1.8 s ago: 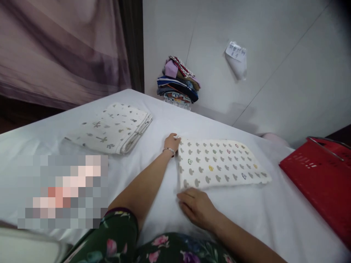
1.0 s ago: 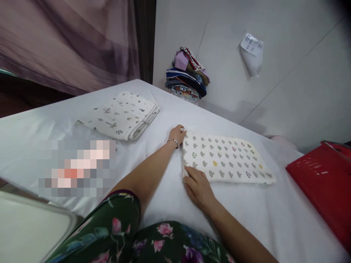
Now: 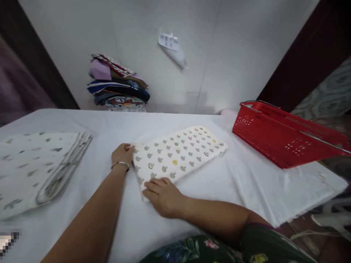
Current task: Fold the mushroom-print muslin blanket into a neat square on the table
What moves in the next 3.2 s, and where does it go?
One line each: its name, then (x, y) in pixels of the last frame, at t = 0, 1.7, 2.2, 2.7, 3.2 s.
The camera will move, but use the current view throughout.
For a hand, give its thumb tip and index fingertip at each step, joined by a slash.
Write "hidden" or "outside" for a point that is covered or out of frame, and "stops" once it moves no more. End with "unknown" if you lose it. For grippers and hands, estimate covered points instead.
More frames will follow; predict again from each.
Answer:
left hand: (134, 147)/(131, 146) (134, 144)/(130, 146) (142, 162)/(130, 159) (148, 170)/(134, 161) (130, 173)/(121, 166)
right hand: (151, 200)/(144, 193) (224, 142)/(224, 139) (226, 147)/(223, 138) (226, 147)/(223, 139) (226, 154)/(219, 145)

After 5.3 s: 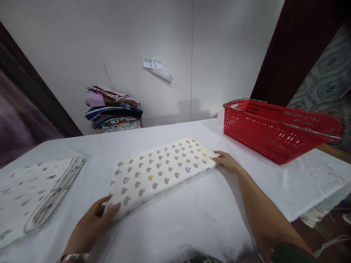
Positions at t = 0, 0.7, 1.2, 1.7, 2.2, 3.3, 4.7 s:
right hand: (213, 158)/(213, 152) (198, 145)/(199, 139) (194, 139)/(195, 136) (195, 141)/(194, 139) (183, 150)/(183, 146) (131, 160)/(128, 153) (125, 163)/(120, 157)

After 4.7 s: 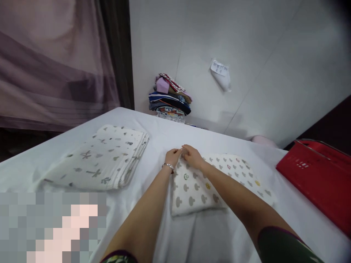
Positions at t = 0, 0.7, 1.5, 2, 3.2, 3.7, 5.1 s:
mushroom-print muslin blanket: (219, 179) (216, 179) (213, 190) (208, 191) (205, 190) stops
left hand: (182, 149)/(182, 153) (180, 147)/(179, 151) (174, 157)/(171, 154) (172, 160)/(171, 158) (171, 159)/(171, 154) stops
right hand: (184, 155)/(180, 147) (238, 203)/(226, 188) (218, 167)/(212, 164) (209, 163)/(206, 161) (208, 161)/(204, 157) (226, 158)/(223, 157) (241, 159)/(241, 160)

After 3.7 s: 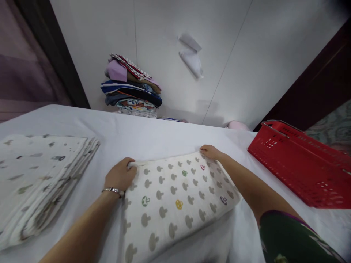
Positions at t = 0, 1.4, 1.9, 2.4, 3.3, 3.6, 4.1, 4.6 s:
mushroom-print muslin blanket: (179, 194) (178, 191) (178, 190) (178, 190) (179, 194) (182, 193) (187, 189) (198, 185)
right hand: (202, 152)/(199, 151) (217, 150)/(216, 151) (216, 152)/(217, 153) (217, 145)/(216, 147) (198, 158)/(198, 149) (206, 155)/(207, 148) (208, 166)/(208, 157) (189, 218)/(182, 197)

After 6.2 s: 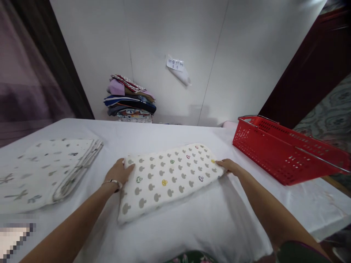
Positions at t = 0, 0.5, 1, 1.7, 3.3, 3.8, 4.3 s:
mushroom-print muslin blanket: (171, 175) (173, 174) (172, 176) (167, 173) (177, 166) (169, 174) (162, 175)
right hand: (215, 162)/(218, 164) (219, 162)/(220, 163) (206, 150)/(209, 153) (197, 139)/(197, 138) (145, 210)/(134, 198) (135, 231)/(125, 222) (171, 201)/(163, 190)

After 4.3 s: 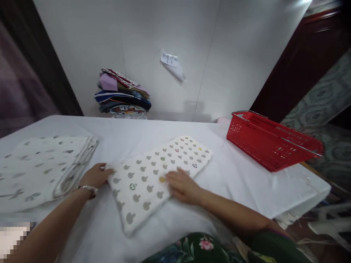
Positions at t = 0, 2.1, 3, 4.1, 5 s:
mushroom-print muslin blanket: (162, 168) (164, 170) (166, 173) (170, 168) (180, 154)
left hand: (111, 168)/(106, 165) (140, 189)/(140, 173) (144, 183)/(137, 171) (115, 165)/(112, 166) (138, 128)/(135, 127)
right hand: (172, 190)/(164, 181) (202, 145)/(200, 140) (181, 146)/(182, 141) (148, 226)/(134, 214) (183, 162)/(179, 152)

